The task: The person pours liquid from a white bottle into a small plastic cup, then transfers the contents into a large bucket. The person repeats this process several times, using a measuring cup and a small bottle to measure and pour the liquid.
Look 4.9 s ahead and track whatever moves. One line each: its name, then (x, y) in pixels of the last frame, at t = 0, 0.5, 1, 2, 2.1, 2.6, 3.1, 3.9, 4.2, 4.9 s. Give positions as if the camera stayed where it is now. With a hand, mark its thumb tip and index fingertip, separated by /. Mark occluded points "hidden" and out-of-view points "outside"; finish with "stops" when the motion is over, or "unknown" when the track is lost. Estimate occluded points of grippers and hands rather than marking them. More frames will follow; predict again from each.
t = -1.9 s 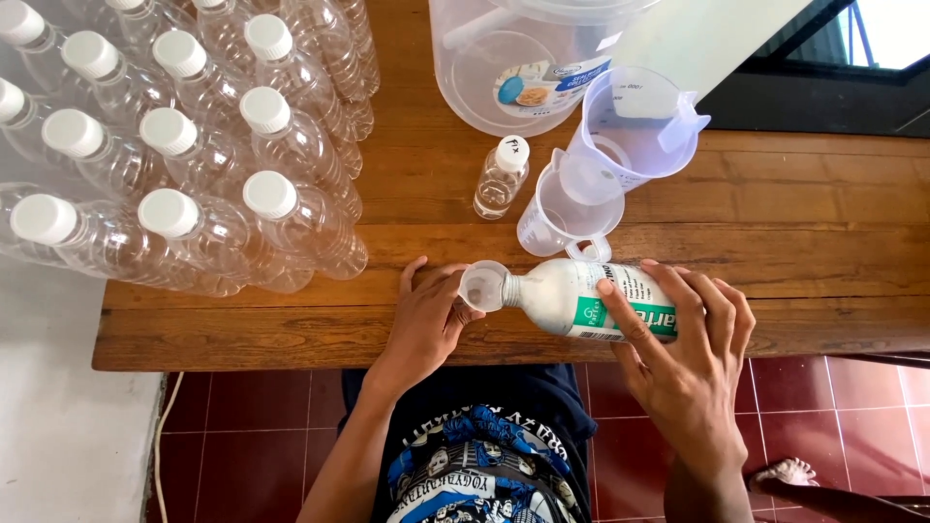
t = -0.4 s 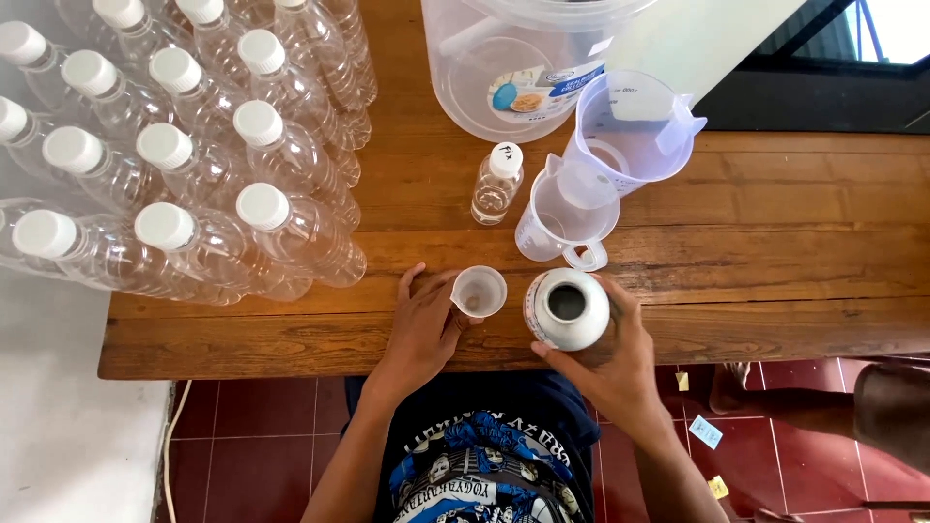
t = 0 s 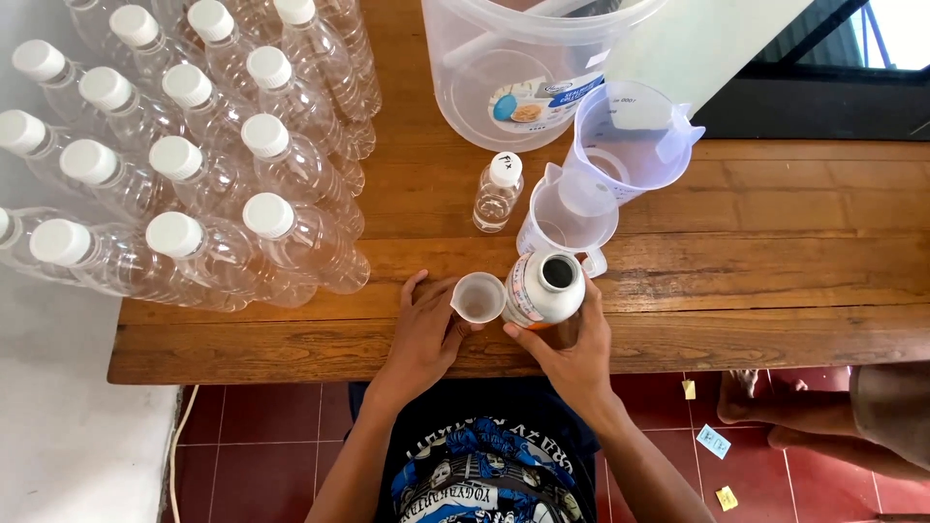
small clear plastic measuring cup: (477, 301) (478, 301) (474, 299) (451, 280) (448, 273) (441, 149) outside outside outside outside
left hand: (483, 322)/(481, 290) (481, 320)/(479, 292) (483, 321)/(478, 289) (477, 304)/(471, 282) (474, 294)/(466, 264) (472, 215)/(431, 171) (456, 82)/(416, 43) (436, 12)/outside outside outside

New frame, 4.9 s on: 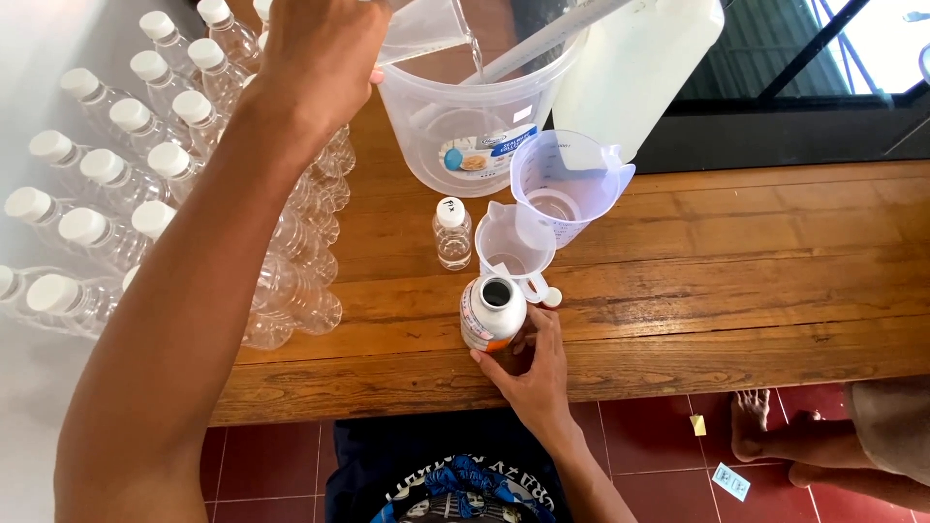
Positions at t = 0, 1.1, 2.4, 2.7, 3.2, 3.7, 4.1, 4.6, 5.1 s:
white bottle with green and orange label: (493, 312) (494, 312) (495, 314) (495, 313) (495, 311) (498, 316) (497, 327) (549, 332) (538, 338)
small clear plastic measuring cup: (421, 26) (434, 43) (443, 57) (425, 46) (401, 277) (433, 322) (438, 314) stops
left hand: (364, 73)/(392, 3) (336, 57)/(358, 60) (347, 56)/(374, 50) (329, 95)/(359, 17) (421, 327)/(423, 305) (447, 339)/(433, 306) (447, 334)/(432, 310) (451, 336)/(439, 316) (448, 331)/(435, 329)
right hand: (476, 354)/(518, 304) (477, 355)/(520, 305) (477, 355)/(519, 306) (473, 354)/(521, 304) (465, 353)/(521, 301) (469, 356)/(532, 304) (469, 364)/(528, 317) (521, 373)/(585, 326) (529, 382)/(578, 331)

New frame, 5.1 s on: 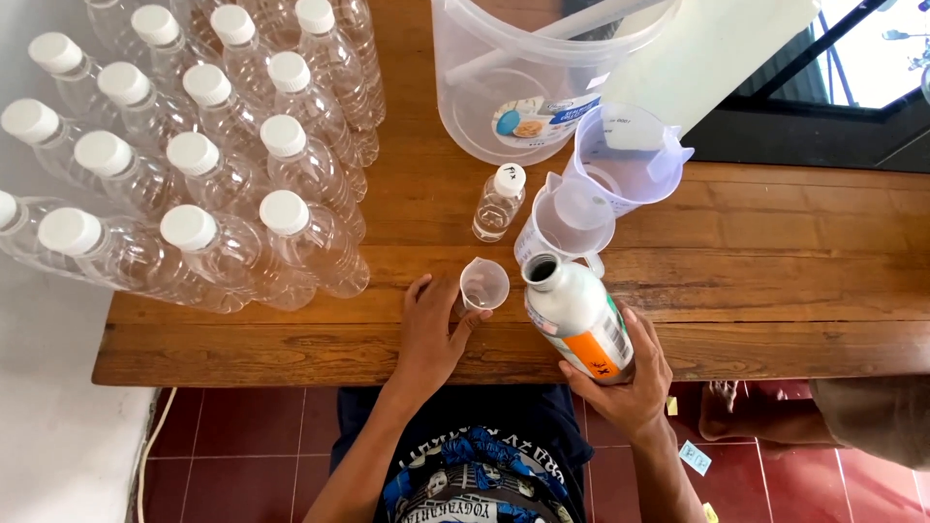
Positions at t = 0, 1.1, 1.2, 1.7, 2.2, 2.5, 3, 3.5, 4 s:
left hand: (487, 305)/(471, 302) (487, 308)/(480, 281) (488, 307)/(479, 279) (485, 311)/(474, 286) (490, 312)/(480, 290) stops
right hand: (564, 362)/(626, 316) (583, 374)/(609, 326) (587, 373)/(609, 325) (598, 369)/(607, 322) stops

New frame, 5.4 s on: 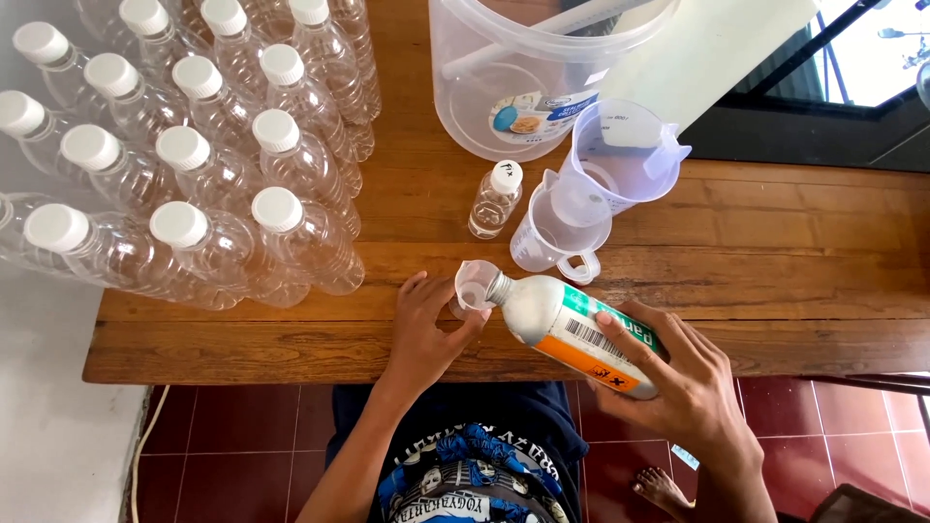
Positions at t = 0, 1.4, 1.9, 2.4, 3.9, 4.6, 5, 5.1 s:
white bottle with green and orange label: (581, 336) (581, 335) (580, 334) (554, 323) (534, 288) stops
right hand: (597, 371)/(603, 319) (598, 371)/(603, 320) (600, 369)/(603, 317) (554, 372)/(583, 303) (502, 328)/(567, 276) (567, 305)/(606, 272) (568, 288)/(580, 269) (572, 283)/(578, 273)

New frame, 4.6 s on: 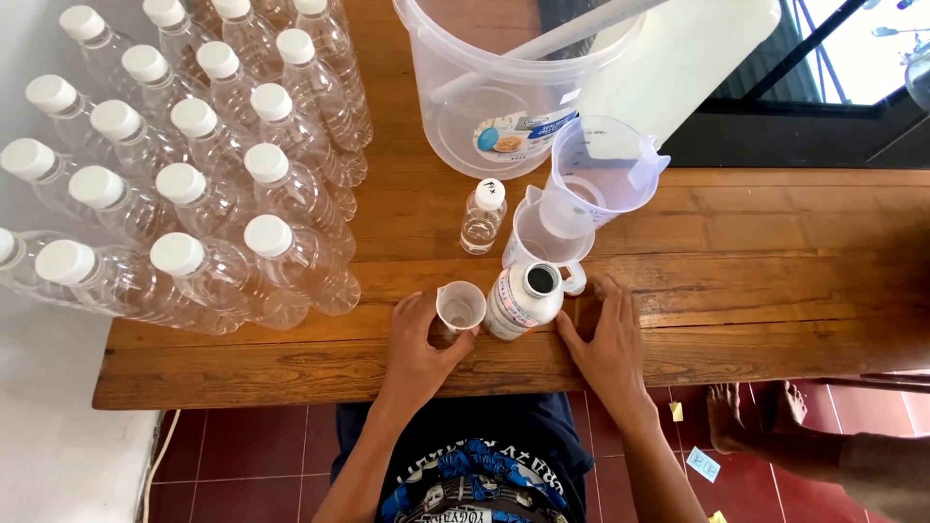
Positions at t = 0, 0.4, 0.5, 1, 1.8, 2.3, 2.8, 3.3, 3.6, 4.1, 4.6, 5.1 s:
small white bottle stopper: (573, 285) (574, 290) (576, 291) (628, 274) (545, 265) (544, 268) (541, 273) stops
right hand: (559, 315)/(594, 281) (559, 299)/(570, 279) (562, 294)/(568, 283) (614, 286)/(643, 276) (542, 283)/(538, 260) (547, 287)/(531, 258) (530, 298)/(553, 254) (523, 286)/(559, 269) (554, 286)/(545, 263) (554, 285)/(538, 258) (569, 280)/(532, 255) (525, 283)/(554, 267)

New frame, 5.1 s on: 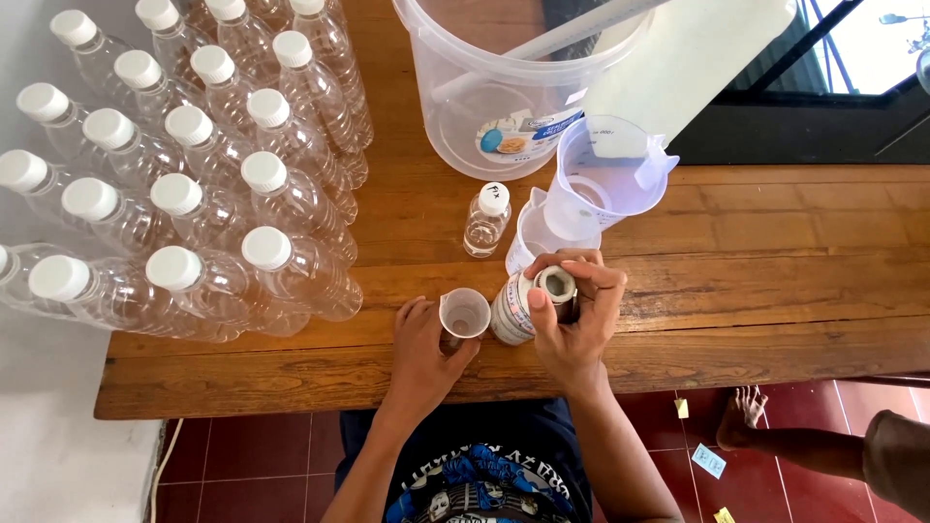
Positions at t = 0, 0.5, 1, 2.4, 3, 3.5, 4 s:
white bottle with green and orange label: (523, 307) (523, 308) (523, 307) (471, 291) (407, 238) stops
small clear plastic measuring cup: (464, 317) (463, 316) (463, 315) (428, 333) stops
small white bottle stopper: (555, 285) (555, 285) (557, 283) (480, 266) (407, 196) (416, 200) (415, 183)
left hand: (478, 337)/(464, 321) (475, 337)/(461, 319) (477, 336)/(464, 320) (451, 349)/(430, 331) stops
right hand: (532, 292)/(562, 275) (542, 298)/(551, 267) (529, 294)/(559, 266) (443, 266)/(483, 251) (375, 216)/(419, 185) (391, 218)/(426, 188) (389, 202)/(405, 143)

